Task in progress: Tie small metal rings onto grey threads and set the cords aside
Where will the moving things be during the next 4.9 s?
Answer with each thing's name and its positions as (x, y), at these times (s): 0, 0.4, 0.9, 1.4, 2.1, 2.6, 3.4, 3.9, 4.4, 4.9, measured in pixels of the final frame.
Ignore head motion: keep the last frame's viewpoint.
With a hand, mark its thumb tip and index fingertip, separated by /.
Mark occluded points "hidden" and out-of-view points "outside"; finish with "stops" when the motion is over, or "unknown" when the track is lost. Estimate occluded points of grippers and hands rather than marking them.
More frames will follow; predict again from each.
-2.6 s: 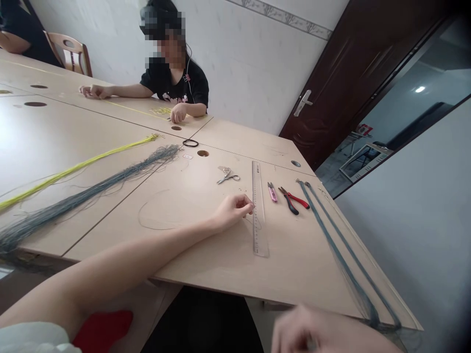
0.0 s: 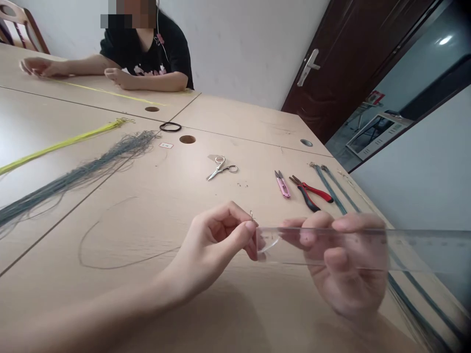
clear plastic ruler: (390, 251) (371, 254) (372, 259) (368, 253) (367, 253) (366, 253) (368, 252) (369, 251) (296, 201) (275, 218)
grey thread with small metal ring: (99, 268) (114, 267) (117, 269) (121, 267) (121, 267) (121, 267) (119, 268) (117, 268) (98, 275) (85, 282)
left hand: (258, 223)/(255, 239) (262, 242)/(264, 257) (262, 245)/(264, 260) (266, 250)/(270, 266) (267, 252)/(276, 265) (267, 253)/(278, 265) (267, 254)/(274, 267) (266, 252)/(273, 265) (248, 210)/(246, 224) (248, 211)/(246, 226)
right hand: (328, 247)/(342, 233) (323, 248)/(321, 234) (327, 269)/(324, 252) (319, 259)/(337, 255) (322, 259)/(341, 255) (320, 256)/(342, 255) (321, 257)/(334, 252) (322, 257)/(333, 253) (279, 215)/(290, 233) (269, 228)/(287, 240)

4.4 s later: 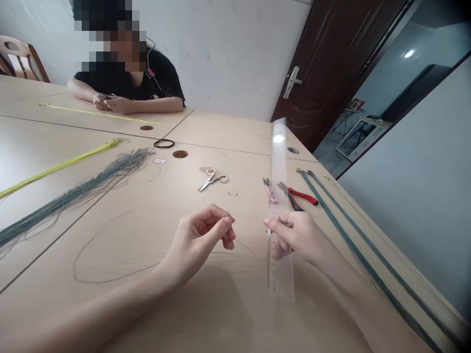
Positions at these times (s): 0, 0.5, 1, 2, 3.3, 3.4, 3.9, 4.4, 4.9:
clear plastic ruler: (280, 206) (264, 224) (260, 214) stops
grey thread with small metal ring: (94, 282) (82, 290) (88, 287) (115, 277) (128, 271) stops
left hand: (232, 217)/(231, 230) (232, 218)/(232, 231) (241, 232)/(239, 243) (248, 249)/(247, 261) (249, 266)/(251, 277) (249, 268)/(250, 278) (246, 276)/(251, 281) stops
right hand: (264, 220)/(275, 237) (258, 234)/(274, 244) (259, 218)/(264, 231) (261, 239)/(257, 265) (264, 254)/(264, 273) (265, 251)/(266, 282) (258, 261)/(269, 284) (257, 263)/(267, 280) (262, 272)/(262, 271)

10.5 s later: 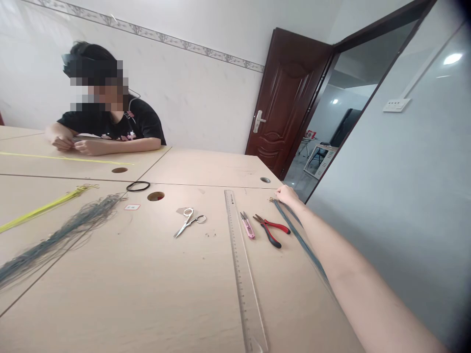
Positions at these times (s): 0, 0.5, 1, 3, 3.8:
right hand: (273, 193)/(276, 193) (230, 219)/(231, 220) (225, 236)/(221, 239) stops

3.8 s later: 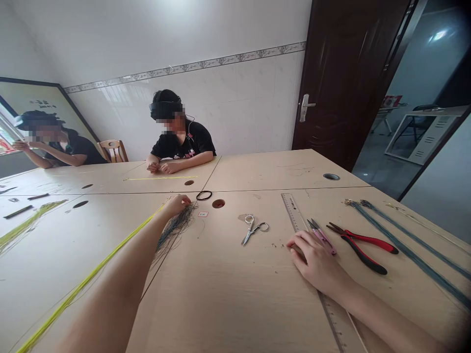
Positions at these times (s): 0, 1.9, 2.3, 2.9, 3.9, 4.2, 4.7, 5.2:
grey thread with small metal ring: hidden hidden hidden (171, 325) (185, 330) (186, 338) (183, 334) (180, 338)
right hand: (294, 248)/(288, 251) (287, 247)/(289, 247) (287, 249)/(289, 248) (290, 245)/(293, 249) (309, 292)/(311, 305) (310, 301)/(309, 311) (305, 296)/(305, 304) (307, 302)/(310, 316)

